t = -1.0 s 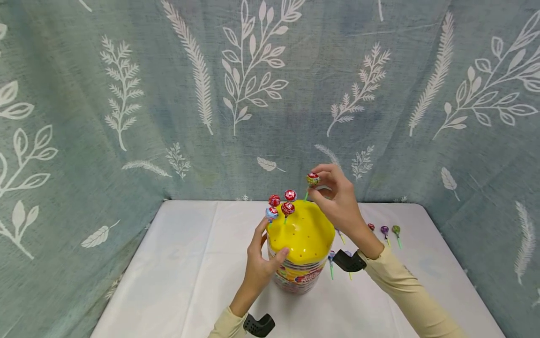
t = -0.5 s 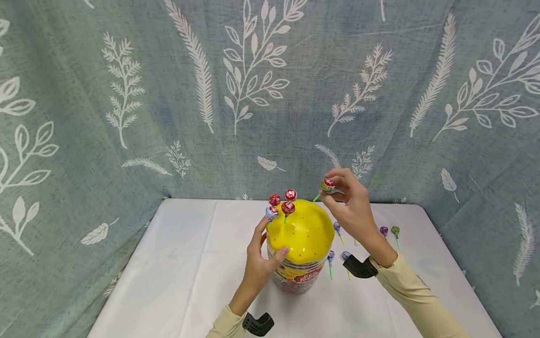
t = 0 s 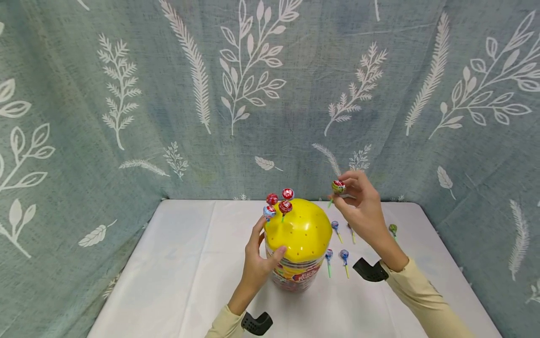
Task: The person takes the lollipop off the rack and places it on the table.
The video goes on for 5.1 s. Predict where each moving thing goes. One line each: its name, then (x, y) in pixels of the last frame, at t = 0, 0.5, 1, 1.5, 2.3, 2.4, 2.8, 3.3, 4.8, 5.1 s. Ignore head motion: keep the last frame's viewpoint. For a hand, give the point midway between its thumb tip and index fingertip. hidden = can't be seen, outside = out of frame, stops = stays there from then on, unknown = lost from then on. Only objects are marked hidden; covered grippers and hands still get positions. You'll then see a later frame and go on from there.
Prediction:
green and red lollipop: (338, 188) (352, 197) (361, 213) (365, 227) (364, 241) (363, 243) (361, 251) (359, 255) stops
right hand: (325, 188) (338, 197) (348, 213) (352, 226) (352, 242) (352, 244) (351, 250) (351, 255) (332, 205) (324, 201)

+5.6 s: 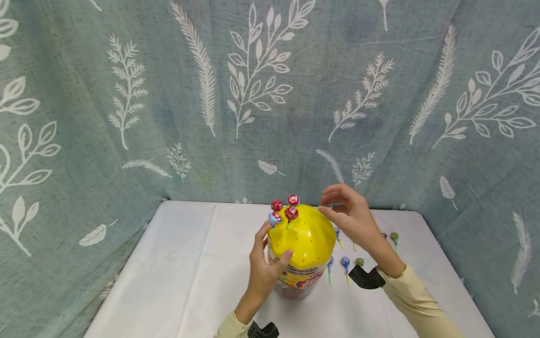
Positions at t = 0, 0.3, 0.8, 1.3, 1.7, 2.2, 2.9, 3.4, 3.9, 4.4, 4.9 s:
blue lollipop with yellow stick: (294, 200) (294, 200) (293, 200) (296, 194) (310, 188) (328, 192) (352, 207) (366, 220) (375, 231) (376, 241) (378, 253)
right hand: (311, 201) (297, 200) (280, 201) (285, 195) (298, 190) (318, 194) (341, 210) (354, 222) (362, 232) (364, 242) (366, 252)

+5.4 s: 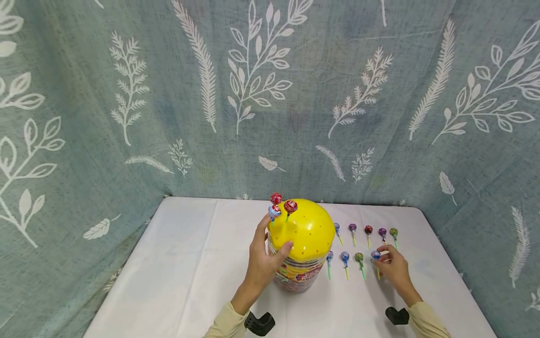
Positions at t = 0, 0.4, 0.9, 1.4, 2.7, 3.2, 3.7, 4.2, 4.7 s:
dark red lollipop: (290, 207) (290, 207) (290, 207) (290, 207) (290, 207) (291, 206) (311, 194) (343, 200) (360, 209)
right hand: (365, 256) (363, 259) (369, 249) (364, 234) (315, 210) (284, 207) (298, 196) (332, 203) (350, 212)

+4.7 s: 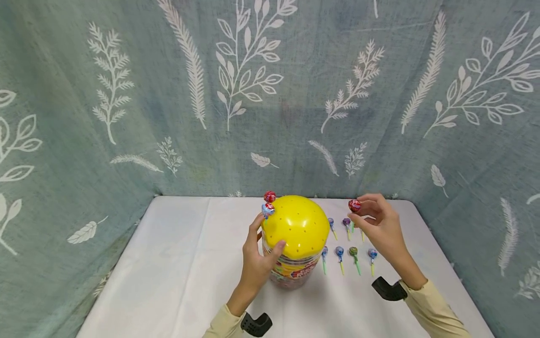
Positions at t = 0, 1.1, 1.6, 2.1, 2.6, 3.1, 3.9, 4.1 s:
dark red lollipop: (354, 206) (381, 227) (387, 244) (384, 254) stops
right hand: (344, 208) (369, 228) (375, 243) (374, 253) (371, 243) (353, 223) (315, 210) (302, 209)

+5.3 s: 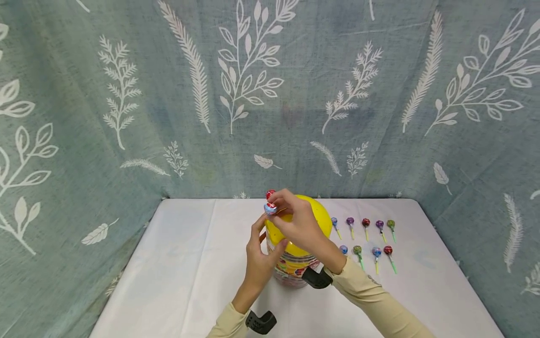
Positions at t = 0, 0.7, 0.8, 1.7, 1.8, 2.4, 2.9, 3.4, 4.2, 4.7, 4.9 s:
blue lollipop with green stick: (270, 208) (299, 195) (305, 195) (356, 199) (360, 200) (379, 213) (390, 225) (397, 237) (394, 247) stops
right hand: (259, 209) (284, 196) (290, 196) (345, 201) (350, 203) (369, 215) (379, 225) (386, 238) (388, 247) (374, 227) (362, 217)

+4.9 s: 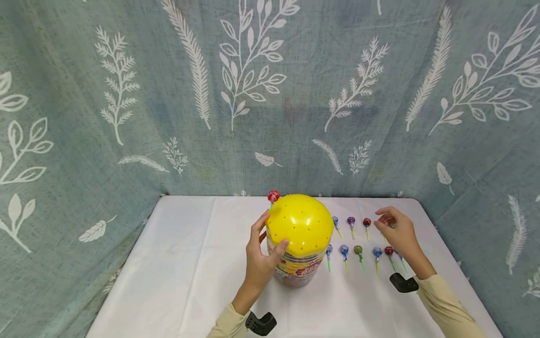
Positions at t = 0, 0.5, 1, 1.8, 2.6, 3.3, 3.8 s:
bright red lollipop: (273, 196) (273, 196) (273, 196) (272, 197) (280, 188) (308, 189) (324, 193)
right hand: (365, 218) (335, 206) (304, 200) (263, 197) (269, 188) (298, 191) (315, 197)

